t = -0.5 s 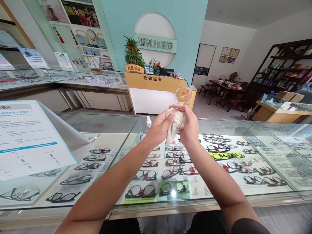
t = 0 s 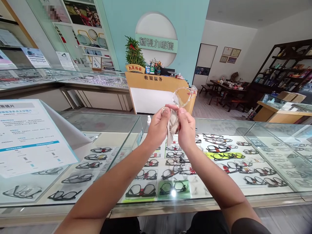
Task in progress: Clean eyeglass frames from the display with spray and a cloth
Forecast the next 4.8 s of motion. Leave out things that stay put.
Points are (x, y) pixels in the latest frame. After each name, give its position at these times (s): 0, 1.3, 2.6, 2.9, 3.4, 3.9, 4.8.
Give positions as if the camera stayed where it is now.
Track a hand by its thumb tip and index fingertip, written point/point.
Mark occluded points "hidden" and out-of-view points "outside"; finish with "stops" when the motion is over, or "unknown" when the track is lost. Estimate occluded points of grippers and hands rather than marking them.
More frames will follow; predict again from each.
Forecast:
clear-framed eyeglasses: (178, 105) (178, 104) (180, 103) (182, 103) (203, 94) (191, 105) (184, 120)
cream cleaning cloth: (171, 124) (173, 124) (168, 111) (171, 115) (166, 139) (160, 145) (153, 153)
left hand: (170, 107)/(176, 111) (171, 105)/(175, 114) (167, 103)/(175, 105) (176, 112)/(186, 112) (176, 125)/(170, 133) unknown
right hand: (180, 107)/(168, 108) (178, 107)/(166, 107) (173, 111)/(168, 109) (177, 112)/(171, 109) (204, 96)/(193, 93) (195, 102)/(187, 113) (185, 114)/(182, 127)

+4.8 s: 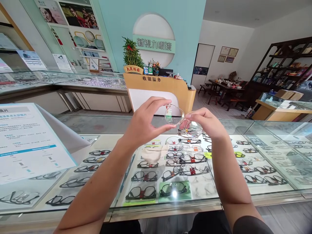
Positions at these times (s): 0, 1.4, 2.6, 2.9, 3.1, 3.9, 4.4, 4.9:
clear-framed eyeglasses: (183, 121) (169, 96) (172, 102) (172, 100) (170, 97) (171, 97) (171, 100) (172, 101)
left hand: (176, 126)/(173, 103) (160, 105)/(145, 87) (167, 110)/(152, 96) (166, 108)/(151, 94) (161, 106)/(149, 92) (161, 106)/(151, 95) (167, 109)/(150, 96) (168, 110)/(151, 94)
right hand: (184, 115)/(181, 128) (182, 107)/(188, 94) (183, 110)/(185, 101) (182, 109)/(186, 100) (180, 107)/(189, 94) (182, 107)/(189, 92) (182, 109)/(186, 100) (181, 109)/(186, 100)

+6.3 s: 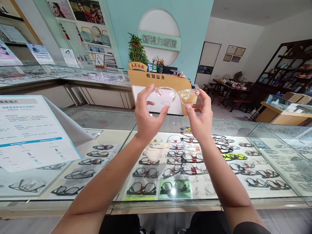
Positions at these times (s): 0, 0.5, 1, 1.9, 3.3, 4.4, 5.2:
clear-framed eyeglasses: (176, 96) (166, 94) (173, 99) (174, 99) (175, 101) (176, 112) (207, 101)
left hand: (170, 108)/(154, 87) (165, 104)/(146, 85) (170, 108)/(150, 87) (170, 107)/(155, 88) (170, 109)/(155, 88) (175, 119)/(167, 90) (170, 114)/(172, 99)
right hand: (186, 106)/(197, 89) (183, 108)/(189, 90) (197, 99)/(194, 96) (198, 100)/(196, 99) (199, 103)/(196, 100) (180, 112)/(179, 115) (211, 100)/(208, 103)

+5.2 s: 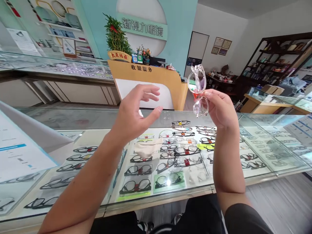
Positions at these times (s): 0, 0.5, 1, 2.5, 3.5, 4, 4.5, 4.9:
clear-framed eyeglasses: (198, 93) (208, 115) (206, 124) stops
gray-framed eyeglasses: hidden hidden hidden (187, 166) (162, 103) (168, 106) (171, 107) (175, 111)
left hand: (159, 110)/(160, 93) (162, 115)/(165, 114) (164, 119)/(163, 121) (167, 131)/(164, 134) (163, 104)/(160, 105) (168, 107)/(164, 106) (161, 105)/(157, 106) (149, 104)/(150, 106)
right hand: (201, 94)/(198, 97) (210, 114)/(213, 118) (209, 115)/(207, 117) (189, 164)/(190, 167) (169, 112)/(162, 111) (169, 110)/(169, 110) (173, 109)/(174, 111) (179, 115)/(180, 117)

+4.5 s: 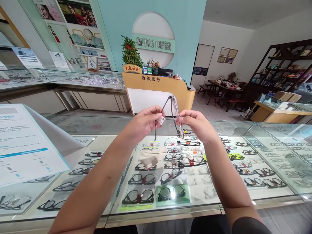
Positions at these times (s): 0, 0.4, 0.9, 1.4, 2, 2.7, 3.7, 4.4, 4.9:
gray-framed eyeglasses: (175, 117) (179, 121) (179, 111) (175, 111) (187, 105) (199, 103) (170, 137) (169, 138) (175, 133)
small white spray bottle: (148, 129) (148, 129) (148, 129) (148, 129) (148, 129) (147, 125) (153, 141) (154, 140) (163, 146)
left hand: (166, 115)/(162, 116) (155, 114)/(155, 115) (167, 114)/(168, 114) (169, 111)/(166, 119) (169, 113)/(168, 119) (152, 126)/(148, 123) (154, 126)/(158, 142) (159, 128)/(160, 142) (169, 137)/(162, 150)
right hand: (177, 119)/(178, 121) (184, 125)/(184, 127) (180, 114)/(181, 117) (174, 116)/(178, 119) (188, 105)/(192, 109) (200, 103)/(203, 106) (169, 138)/(172, 140) (169, 138)/(172, 141) (176, 132)/(179, 136)

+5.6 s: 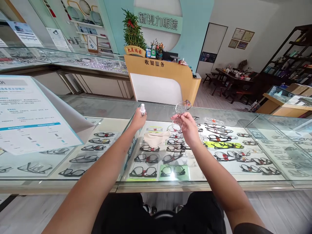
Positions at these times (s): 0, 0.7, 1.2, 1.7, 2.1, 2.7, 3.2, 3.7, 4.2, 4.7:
gray-framed eyeglasses: (179, 116) (180, 115) (180, 115) (180, 115) (175, 117) (173, 118) (171, 119) (170, 120) (170, 117) (178, 95)
cream cleaning cloth: (155, 138) (155, 138) (157, 139) (159, 129) (165, 114) (173, 112) (170, 115) (172, 114) (172, 110) hidden
left hand: (148, 116)/(145, 112) (149, 112)/(146, 107) (161, 135)/(162, 134) (160, 118)/(158, 120) (160, 109)/(155, 110) (164, 110)/(165, 117) (168, 112)/(165, 113) (171, 115)/(170, 117) (174, 111)/(169, 112) (175, 77)/(173, 82)
right hand: (181, 115)/(183, 119) (182, 115)/(184, 118) (182, 115)/(184, 118) (182, 115)/(184, 118) (175, 117)/(178, 122) (170, 121)/(173, 124) (169, 122)/(171, 125) (171, 121)/(171, 124) (170, 118)/(168, 121) (179, 92)/(176, 98)

